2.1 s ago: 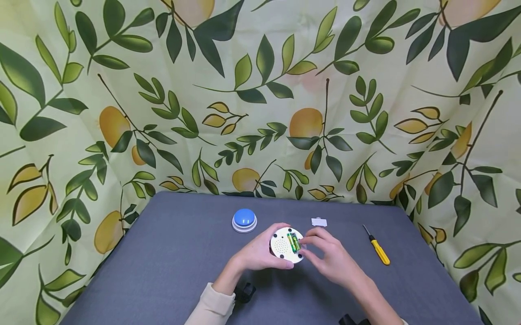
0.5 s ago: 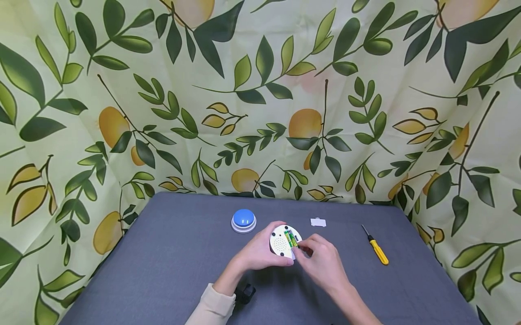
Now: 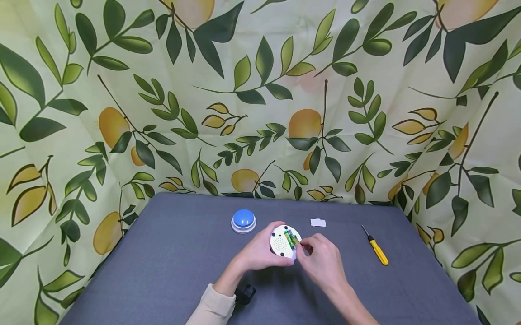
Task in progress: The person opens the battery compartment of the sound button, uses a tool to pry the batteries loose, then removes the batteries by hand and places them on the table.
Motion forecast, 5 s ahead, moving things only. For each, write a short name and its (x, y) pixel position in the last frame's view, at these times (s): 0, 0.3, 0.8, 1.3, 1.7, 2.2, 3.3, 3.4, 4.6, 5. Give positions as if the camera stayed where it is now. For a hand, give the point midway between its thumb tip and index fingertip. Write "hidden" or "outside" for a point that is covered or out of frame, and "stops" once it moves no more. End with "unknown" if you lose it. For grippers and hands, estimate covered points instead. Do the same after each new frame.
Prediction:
green battery: (294, 239) (297, 240) (302, 240) (313, 233) (321, 227) (325, 226) (320, 231) stops
right hand: (304, 250) (307, 246) (311, 243) (322, 236) (330, 228) (334, 228) (329, 233) (329, 233) (316, 224) (305, 229)

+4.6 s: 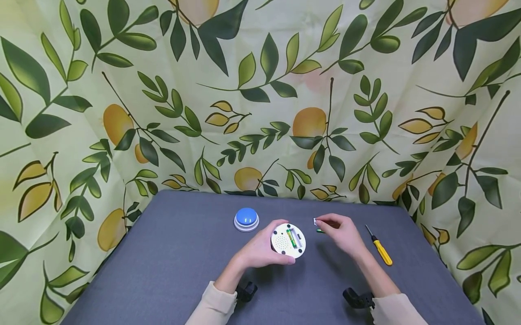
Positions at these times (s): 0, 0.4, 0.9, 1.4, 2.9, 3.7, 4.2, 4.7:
green battery: (292, 238) (293, 239) (293, 240) (293, 242) (306, 241) (324, 233) stops
right hand: (319, 224) (308, 228) (297, 234) (292, 239) (314, 241) (335, 235) stops

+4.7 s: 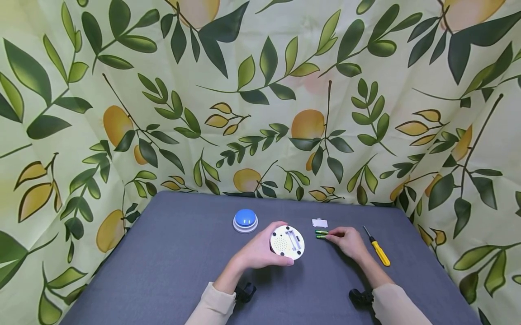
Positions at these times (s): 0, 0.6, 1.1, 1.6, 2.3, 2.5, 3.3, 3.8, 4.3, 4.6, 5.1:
round white sound button: (287, 243) (286, 242) (288, 242) (292, 238) (300, 239) (305, 243) (325, 246) (335, 251) (344, 252) (346, 253) (349, 255)
left hand: (294, 245) (293, 244) (294, 243) (293, 238) (293, 240) (296, 244) (316, 251) (327, 255) (335, 255) (337, 256) (323, 248)
right hand: (331, 239) (331, 239) (334, 236) (321, 241) (311, 246) (314, 246) (335, 249) (346, 253) (354, 255) (356, 256) (361, 247)

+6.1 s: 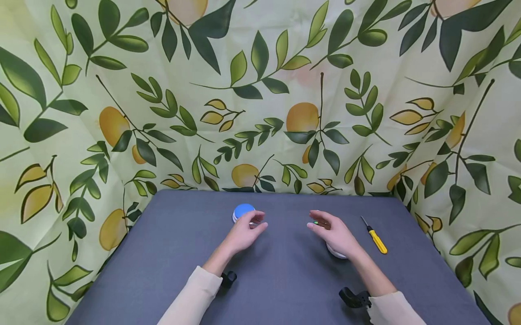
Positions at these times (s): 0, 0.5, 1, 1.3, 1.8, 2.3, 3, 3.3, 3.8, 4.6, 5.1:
blue-topped sound button: (243, 212) (243, 212) (243, 212) (243, 212) (245, 215) (248, 216) (254, 218) (258, 218) (267, 223) (277, 218) (280, 217)
left hand: (269, 222) (244, 216) (236, 213) (237, 212) (240, 214) (245, 215) (250, 217) (255, 217) (264, 224) (272, 217) (275, 221)
right hand: (313, 220) (287, 217) (268, 210) (261, 210) (252, 215) (256, 216) (263, 217) (268, 217) (277, 223) (289, 217) (294, 215)

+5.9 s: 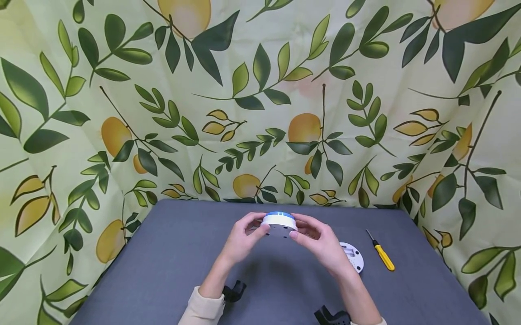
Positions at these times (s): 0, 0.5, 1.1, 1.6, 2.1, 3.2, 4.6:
blue-topped sound button: (279, 224) (281, 229) (285, 231) (286, 231) (283, 237) stops
left hand: (273, 224) (274, 226) (278, 228) (284, 233) (289, 239) stops

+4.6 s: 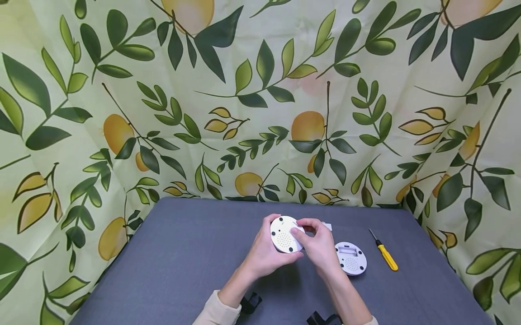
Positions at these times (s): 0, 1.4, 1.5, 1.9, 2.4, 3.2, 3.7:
blue-topped sound button: (286, 235) (270, 226) (268, 226) (264, 225) (262, 223) stops
white battery cover: (296, 232) (291, 215) (292, 212) (290, 207) (283, 214) (281, 224) (281, 226)
left hand: (293, 236) (275, 227) (273, 227) (270, 226) (266, 225) stops
right hand: (297, 229) (299, 215) (300, 212) (297, 208) (289, 214) (284, 225) (289, 223)

